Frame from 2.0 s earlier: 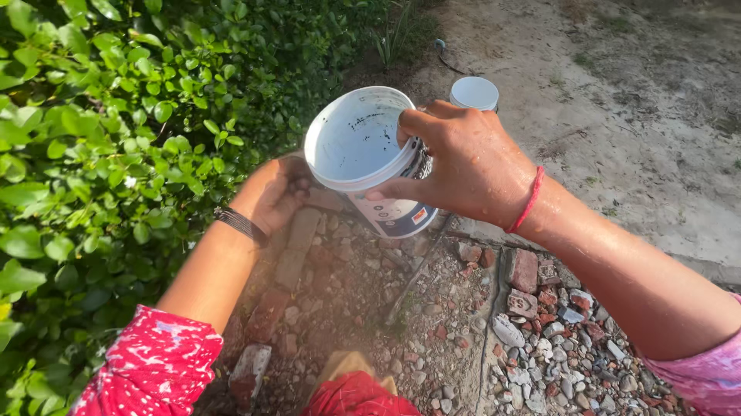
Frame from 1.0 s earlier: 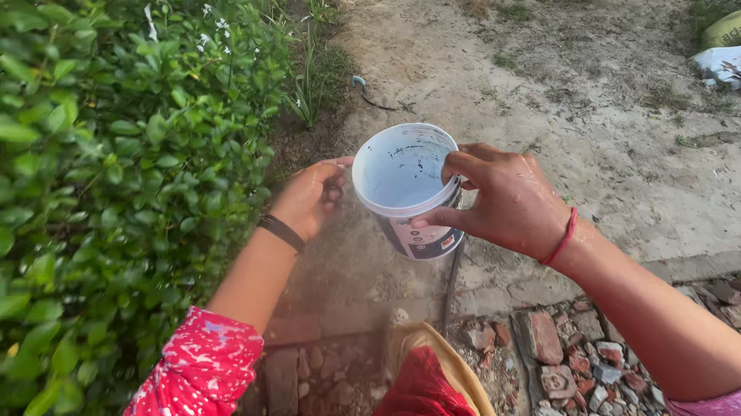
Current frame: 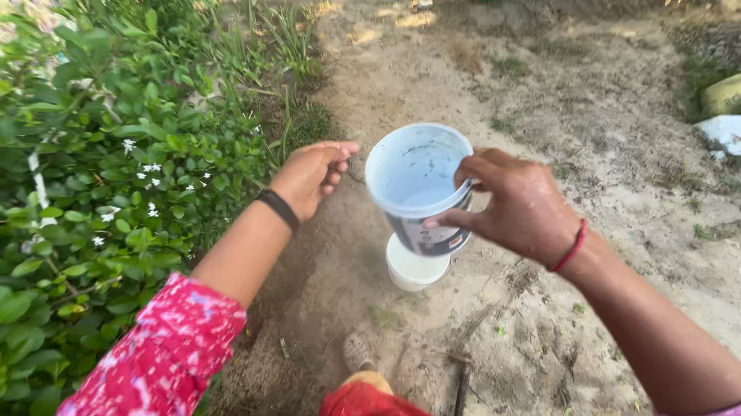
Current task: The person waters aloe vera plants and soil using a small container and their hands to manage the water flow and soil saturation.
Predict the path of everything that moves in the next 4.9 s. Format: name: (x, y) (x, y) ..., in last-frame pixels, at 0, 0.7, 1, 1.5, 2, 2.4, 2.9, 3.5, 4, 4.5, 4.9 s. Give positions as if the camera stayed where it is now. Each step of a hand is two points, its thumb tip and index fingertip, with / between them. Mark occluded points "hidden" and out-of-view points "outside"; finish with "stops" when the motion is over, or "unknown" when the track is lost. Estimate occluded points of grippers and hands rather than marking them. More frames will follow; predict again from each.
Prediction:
small white and blue paint tub: (421, 188) (434, 205) (442, 243) (459, 233) (453, 234) (463, 258) (466, 268) (486, 278) (471, 267) (478, 268) (491, 274)
large white bucket: (417, 265) (417, 265) (417, 265) (417, 265) (465, 229) (463, 220) (462, 224) (452, 222) stops
left hand: (342, 156)/(356, 151) (396, 189)/(404, 187) (404, 232)/(409, 230) (429, 221)/(433, 218) (444, 232)/(445, 222) (444, 226)/(444, 223) (449, 230)/(450, 227) (453, 235)/(454, 228) (452, 226)/(454, 228) stops
right hand: (437, 225)/(454, 183) (446, 231)/(458, 205) (450, 264)/(458, 246) (448, 256)/(448, 238) (429, 241)/(431, 234) (460, 259)/(457, 249) (468, 267)/(457, 262) (480, 269)/(475, 263) (464, 267)/(461, 260) (458, 269)/(454, 258) (469, 273)/(470, 269)

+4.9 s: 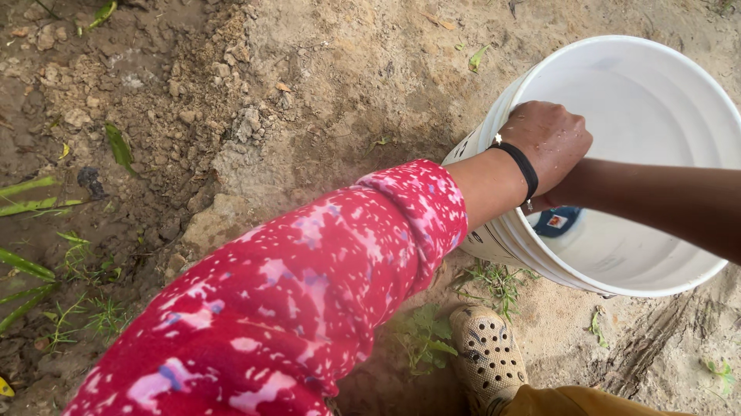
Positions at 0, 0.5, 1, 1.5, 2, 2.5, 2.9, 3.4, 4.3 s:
small white and blue paint tub: (553, 218) (534, 214) (601, 184) (665, 109) (604, 70) (614, 66) (618, 68) (607, 61) (538, 2)
large white bucket: (602, 166) (605, 166) (585, 209) stops
left hand: (556, 148)/(556, 149) (549, 146)/(549, 138) (589, 121)/(571, 87) outside (555, 11)/(543, 13) outside/(550, 28) outside/(568, 31) outside outside
right hand: (517, 208)/(515, 197) (530, 221)/(516, 202) (626, 217)/(639, 195) (704, 170)/(738, 141) (635, 143)/(667, 113) (715, 98)/(563, 70) outside/(575, 66) (621, 145)/(603, 79) (508, 133)/outside

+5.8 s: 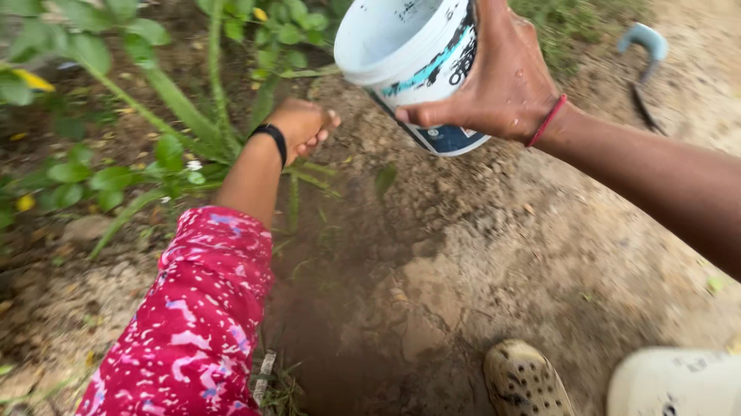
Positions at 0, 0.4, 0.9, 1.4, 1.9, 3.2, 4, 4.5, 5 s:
small white and blue paint tub: (415, 69) (351, 63) (275, 54) (238, 75) (162, 101) (222, 86) (270, 107) (297, 112) (253, 90)
left hand: (333, 112)/(333, 122) (241, 125)/(255, 128) (174, 97)/(189, 96) (205, 126)/(204, 119) (125, 171)/(135, 175) (144, 141)/(145, 128) (227, 158)/(245, 166) (232, 171)/(239, 175) (176, 121)/(190, 135)

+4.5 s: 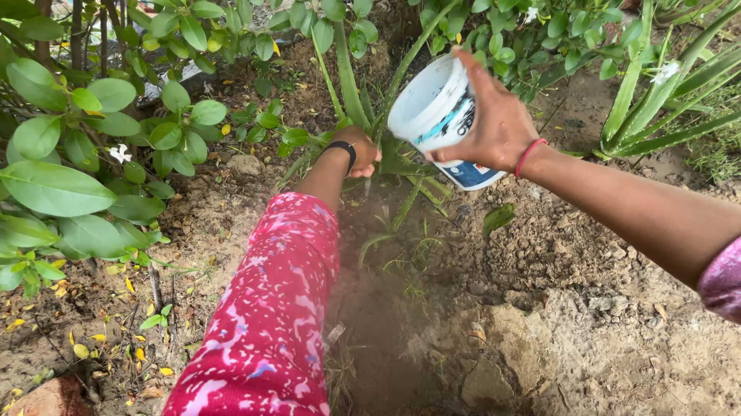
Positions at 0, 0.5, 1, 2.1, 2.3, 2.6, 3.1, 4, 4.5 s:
small white and blue paint tub: (443, 121) (418, 95) (420, 128) (405, 116) (408, 118) (412, 118) (428, 135) (452, 116) (433, 139)
left hand: (373, 154)/(377, 160) (352, 104)/(357, 117) (365, 144)/(366, 149) (347, 126)/(357, 130) (349, 132)/(355, 134) (384, 159)/(390, 165) (369, 162)/(376, 159) (350, 149)/(353, 139) (380, 147)/(379, 131)
right hand: (430, 160)/(458, 45) (397, 115)/(445, 7) (416, 181)/(407, 65) (397, 159)/(408, 45) (396, 156)/(415, 41) (405, 161)/(416, 48) (410, 184)/(405, 81) (435, 166)/(434, 54) (418, 157)/(455, 55)

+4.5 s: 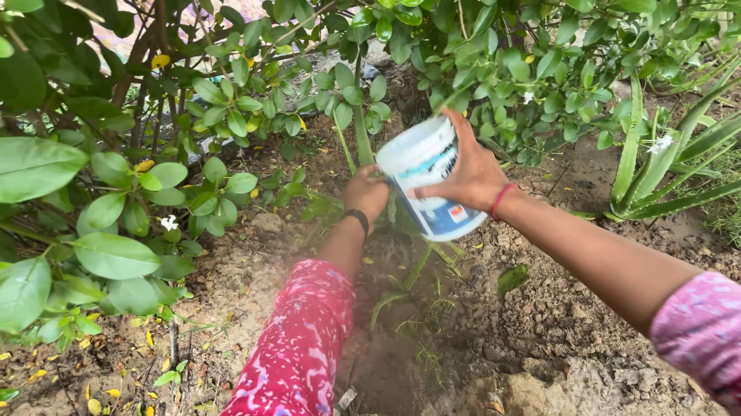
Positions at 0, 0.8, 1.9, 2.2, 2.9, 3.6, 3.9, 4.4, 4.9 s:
small white and blue paint tub: (432, 179) (442, 205) (504, 258) (477, 323) (479, 225) (492, 352) (464, 351) (534, 213) (466, 332)
left hand: (383, 184)/(382, 168) (386, 173)/(426, 184) (446, 232)/(488, 251) (428, 288)/(474, 308) (432, 218)/(465, 219) (452, 317)/(454, 323) (446, 298)/(447, 300) (419, 241)/(428, 238) (406, 283)/(410, 288)
right hand: (419, 196)/(451, 105) (484, 163)/(478, 144) (522, 207)/(513, 203) (488, 272)/(484, 284) (484, 171)/(480, 162) (477, 367)/(464, 350) (453, 324)/(438, 321) (529, 225)/(517, 200) (436, 301)/(414, 294)

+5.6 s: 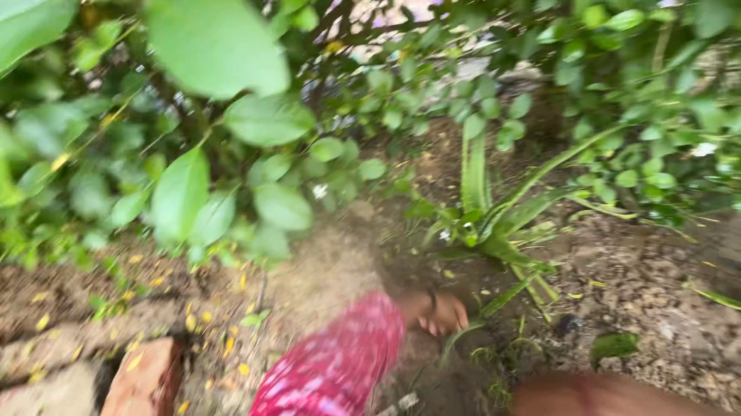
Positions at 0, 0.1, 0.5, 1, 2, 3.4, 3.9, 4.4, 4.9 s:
small white and blue paint tub: (531, 390) (527, 397) (398, 255) (516, 348) (385, 271) (557, 374) (415, 282) (582, 308) (605, 308)
left hand: (462, 324)/(462, 323) (450, 320)/(451, 317) (362, 295)/(362, 289) (341, 267)/(342, 259) (316, 211)/(318, 202) (341, 189)/(341, 188) (336, 187)/(336, 187) (437, 246)/(446, 252) (482, 244)/(488, 249)
right hand: (513, 413)/(504, 405) (462, 379)/(461, 374) (437, 274)/(410, 267) (442, 328)/(460, 321) (355, 247)/(346, 242) (463, 335)/(463, 332) (380, 259)/(372, 258) (507, 272)/(514, 272) (526, 270)/(526, 271)

